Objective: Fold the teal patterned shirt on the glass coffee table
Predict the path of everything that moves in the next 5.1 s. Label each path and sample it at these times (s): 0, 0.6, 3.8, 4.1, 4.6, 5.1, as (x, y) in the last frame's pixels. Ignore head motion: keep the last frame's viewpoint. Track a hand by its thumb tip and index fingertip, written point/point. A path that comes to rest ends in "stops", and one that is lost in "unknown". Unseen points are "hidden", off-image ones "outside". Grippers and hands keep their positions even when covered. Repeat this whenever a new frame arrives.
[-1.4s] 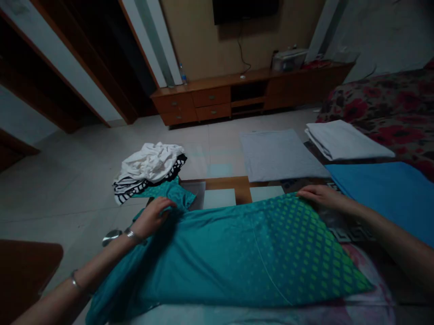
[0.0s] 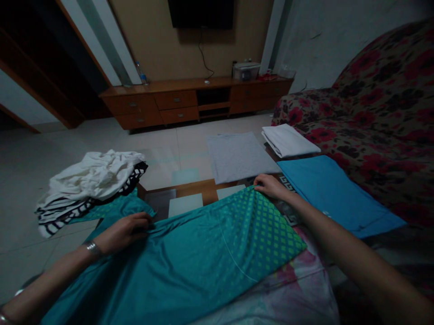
teal patterned shirt: (190, 264) (180, 269) (200, 225) (204, 227) (204, 227) (206, 234)
left hand: (148, 232)/(149, 235) (133, 236)/(134, 237) (155, 193)/(163, 192) (184, 205)/(188, 191) (193, 214)/(189, 200) (195, 232)/(192, 214)
right hand: (256, 188)/(256, 187) (268, 189)/(265, 189) (279, 173)/(275, 173) (249, 190)/(242, 181) (257, 189)/(257, 179) (252, 220)/(254, 204)

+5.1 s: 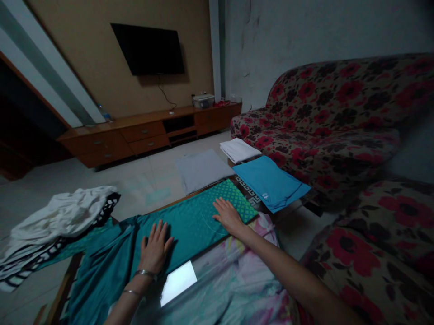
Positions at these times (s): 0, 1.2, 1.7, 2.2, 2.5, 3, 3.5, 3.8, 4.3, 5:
teal patterned shirt: (178, 237) (146, 280) (126, 290) (128, 291) (131, 288) (137, 290) (140, 279) (152, 274) (143, 279) (144, 277)
left hand: (169, 238)/(166, 225) outside outside outside outside outside outside/(67, 316) stops
right hand: (213, 215)/(213, 203) (102, 284)/(97, 284) (85, 314)/(84, 323) (57, 321)/outside outside (80, 274)/(79, 272) (79, 288)/(79, 286) (93, 256)/(100, 251) (86, 276)/(98, 269) (72, 267)/(77, 258)

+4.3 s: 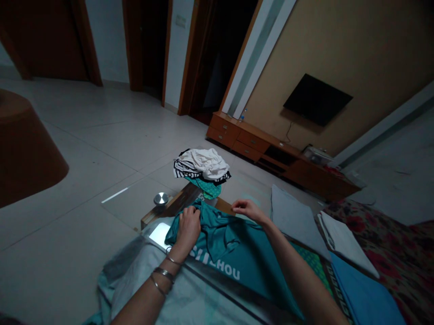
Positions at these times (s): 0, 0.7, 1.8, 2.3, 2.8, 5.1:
right hand: (231, 213)/(230, 213) (222, 196)/(224, 194) (229, 195)/(231, 196) (238, 201)/(236, 198) (234, 195)/(235, 194) (234, 201)/(234, 199)

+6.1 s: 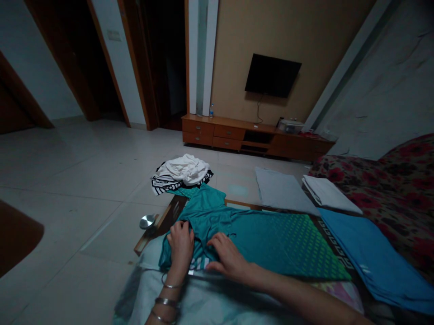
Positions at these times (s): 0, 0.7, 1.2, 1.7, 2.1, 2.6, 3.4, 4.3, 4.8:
teal patterned shirt: (250, 241) (244, 243) (235, 242) (244, 238) (244, 237) (242, 234) (244, 239) (242, 233) (251, 234)
left hand: (191, 229)/(189, 226) (189, 230)/(187, 224) (186, 230)/(187, 224) (185, 212)/(184, 208) (202, 188)/(198, 186) (205, 183)/(203, 182) (187, 205)/(185, 207) unknown
right hand: (206, 268)/(206, 248) (215, 198)/(212, 196) (201, 184)/(200, 184) (222, 193)/(225, 195) (225, 192)/(224, 191) (226, 192)/(224, 189) (236, 210)/(233, 205) (330, 243)/(328, 239) (337, 249)/(344, 255)

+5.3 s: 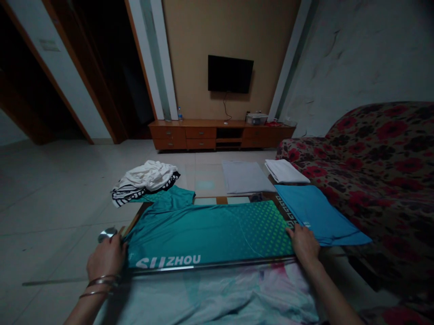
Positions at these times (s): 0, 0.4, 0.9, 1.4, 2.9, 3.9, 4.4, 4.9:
teal patterned shirt: (207, 235) (206, 232) (205, 231) (215, 232) (187, 237) (182, 240) (194, 237) (195, 234)
right hand: (287, 228)/(294, 228) (260, 209)/(258, 203) (266, 209)/(267, 202) (233, 217)/(232, 210) (127, 240)/(119, 239) (125, 237)/(122, 238) (162, 199)/(159, 197) (170, 197)/(172, 193)

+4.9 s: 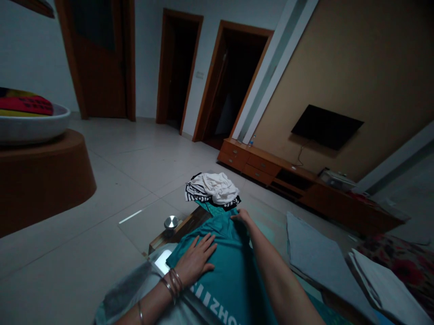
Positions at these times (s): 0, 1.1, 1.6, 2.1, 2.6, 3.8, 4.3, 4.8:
teal patterned shirt: (250, 289) (268, 303) (272, 316) (272, 313) (266, 315) (274, 315) stops
left hand: (214, 269)/(219, 246) (216, 254)/(217, 236) (210, 249)/(211, 241) (208, 248)/(209, 241) (207, 245)/(210, 241) unknown
right hand: (231, 218)/(234, 214) (245, 233)/(237, 218) (259, 268)/(253, 261) (239, 262)/(240, 253) (265, 272)/(259, 269) (248, 243)/(247, 242) (254, 274)/(252, 259) (255, 273)/(251, 263)

